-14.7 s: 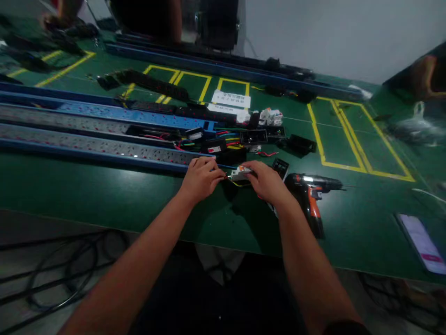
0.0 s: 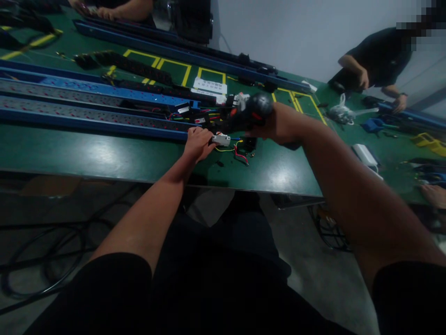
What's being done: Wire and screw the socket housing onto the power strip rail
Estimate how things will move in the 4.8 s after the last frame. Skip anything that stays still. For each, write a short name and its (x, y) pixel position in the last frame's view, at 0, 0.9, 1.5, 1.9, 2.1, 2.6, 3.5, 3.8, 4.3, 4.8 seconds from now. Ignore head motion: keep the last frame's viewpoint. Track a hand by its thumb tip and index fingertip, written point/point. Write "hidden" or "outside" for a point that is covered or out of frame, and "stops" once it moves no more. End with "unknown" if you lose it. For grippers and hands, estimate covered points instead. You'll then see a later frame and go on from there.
black and orange cordless drill: (255, 111) (266, 156) (269, 169) (283, 174) stops
red wire: (240, 155) (240, 155) (240, 155) (237, 155) (238, 152) (233, 149) (231, 151) (231, 151) (230, 151) (239, 149)
left hand: (217, 144)/(214, 142) (215, 142)/(213, 141) (214, 143)/(211, 142) (217, 143)/(211, 142) (217, 144)/(212, 142) (215, 145)/(213, 141) (216, 146)/(212, 138) (223, 147)/(221, 139) (227, 149)/(225, 146) (227, 149)/(225, 146)

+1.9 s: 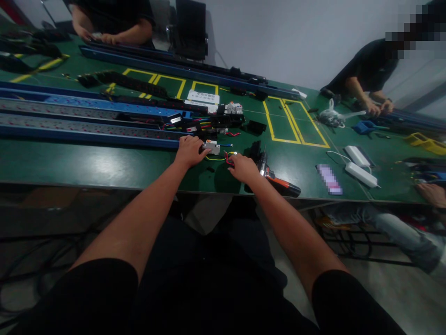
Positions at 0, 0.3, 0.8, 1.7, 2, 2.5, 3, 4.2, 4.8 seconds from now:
black and orange cordless drill: (270, 176) (270, 176) (270, 176) (270, 176) (270, 176) (270, 176) (270, 176) (279, 157) (254, 136)
left hand: (209, 149)/(203, 149) (209, 150)/(204, 149) (207, 151)/(205, 148) (208, 153)/(204, 145) (215, 153)/(213, 146) (219, 155)/(217, 153) stops
right hand: (230, 167)/(230, 162) (232, 161)/(231, 162) (232, 158)/(228, 159) (229, 156)/(226, 157) (229, 157)/(225, 157) (231, 156)/(226, 157) (250, 152)/(249, 141) (267, 168)/(267, 163) (247, 152)/(246, 145)

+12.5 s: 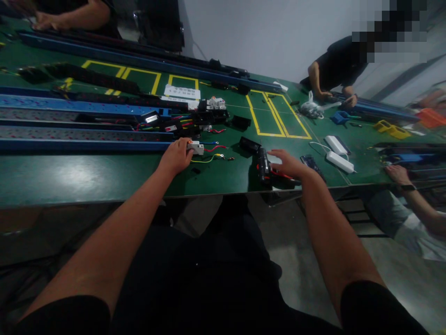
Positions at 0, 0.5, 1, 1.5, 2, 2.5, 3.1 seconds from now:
black socket housing: (249, 145) (244, 142) (230, 146) (231, 146) (234, 146) (232, 146) (231, 148)
left hand: (192, 151)/(192, 141) (193, 150)/(193, 141) (193, 153)/(193, 143) (194, 138)/(191, 145) (207, 146)/(206, 142) unknown

